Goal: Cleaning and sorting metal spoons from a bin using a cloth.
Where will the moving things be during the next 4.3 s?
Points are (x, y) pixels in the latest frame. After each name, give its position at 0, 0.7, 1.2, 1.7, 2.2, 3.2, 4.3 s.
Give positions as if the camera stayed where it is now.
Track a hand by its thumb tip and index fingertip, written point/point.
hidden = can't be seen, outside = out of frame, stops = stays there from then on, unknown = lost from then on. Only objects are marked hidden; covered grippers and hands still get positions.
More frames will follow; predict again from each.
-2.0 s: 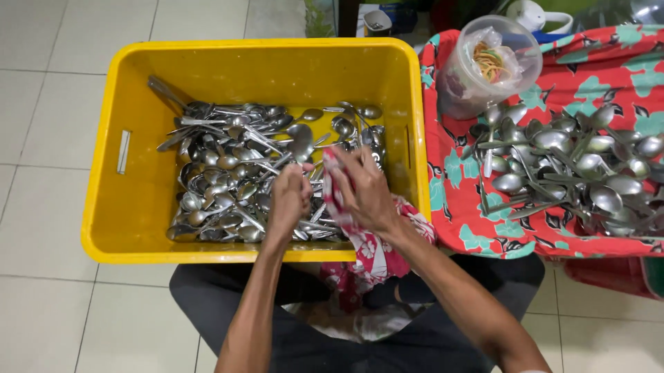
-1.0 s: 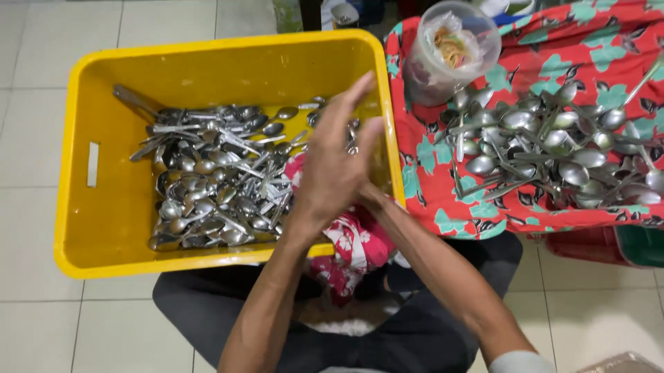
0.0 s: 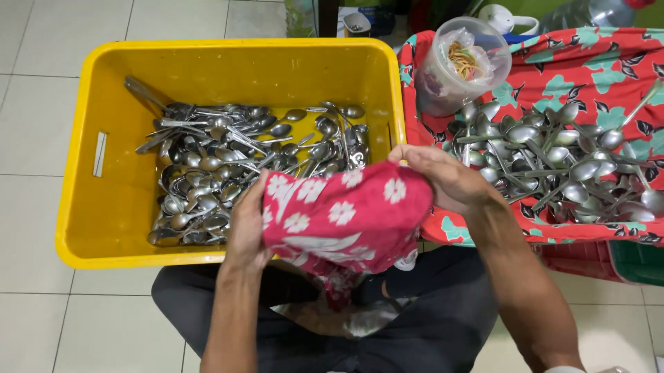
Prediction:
pink floral cloth: (342, 218) (371, 310) (458, 225) (401, 200) (384, 211) (371, 228) (371, 233)
metal spoon: hidden hidden hidden hidden hidden (276, 174) (309, 174)
left hand: (264, 178)/(282, 188) (312, 286)/(322, 307) (438, 261)/(443, 233) (322, 227)/(323, 226) (262, 193)/(252, 193) (286, 192)/(279, 195) (287, 192)/(298, 205)
right hand: (408, 152)/(392, 167) outside (477, 255)/(438, 187) (400, 136)/(401, 120) (383, 139)/(376, 137) (349, 120)/(346, 125) (329, 141)/(324, 135)

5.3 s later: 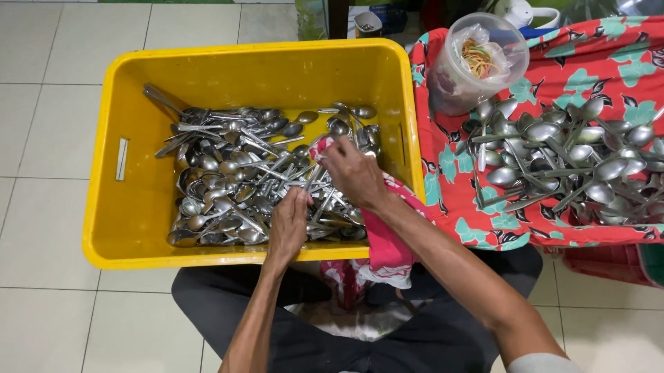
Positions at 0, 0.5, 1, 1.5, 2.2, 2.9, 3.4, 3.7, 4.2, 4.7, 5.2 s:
pink floral cloth: (384, 236) (382, 230) (372, 223) (365, 221) (371, 229) (373, 229) (368, 240) (370, 241) (376, 237) (376, 236) (376, 229)
metal spoon: (313, 176) (315, 173) (326, 162) (324, 147) (331, 143) (353, 124) (301, 151) (289, 148) (291, 158) (312, 170) (320, 171)
left hand: (300, 195)/(311, 206) (299, 195)/(309, 205) (309, 193)/(322, 205) (305, 186)/(316, 205) (320, 192)/(329, 209) (350, 195)/(349, 208) (298, 150)/(316, 153) (286, 146)/(308, 148) (289, 177)/(302, 170) (306, 187)/(319, 187) (314, 193)/(322, 185)
right hand: (324, 157)/(330, 159) (344, 140)/(344, 139) (326, 152)/(330, 159) (336, 149)/(326, 162) (325, 156)/(319, 158) (342, 133)/(334, 148) (310, 172)/(309, 184) (304, 178)/(309, 191) (331, 151)/(323, 133) (334, 144)/(333, 143) (339, 139)/(333, 135)

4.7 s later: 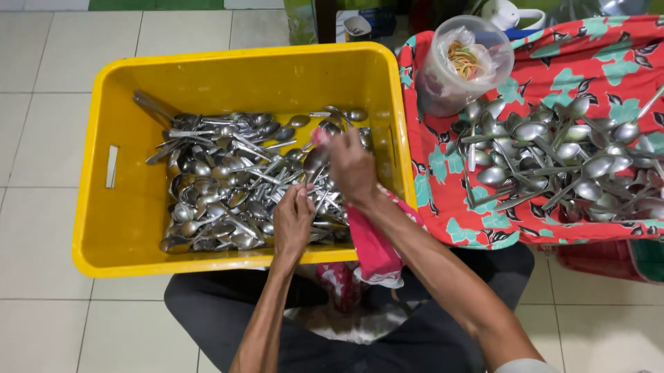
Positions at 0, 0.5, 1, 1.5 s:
metal spoon: (309, 176) (317, 177) (319, 186) hidden
left hand: (303, 193)/(316, 192) (312, 198)/(320, 190) (300, 155)/(305, 146) (284, 150)/(302, 147)
right hand: (330, 150)/(330, 149) (336, 145)/(330, 141) (310, 171)/(322, 188) (309, 183)/(299, 171)

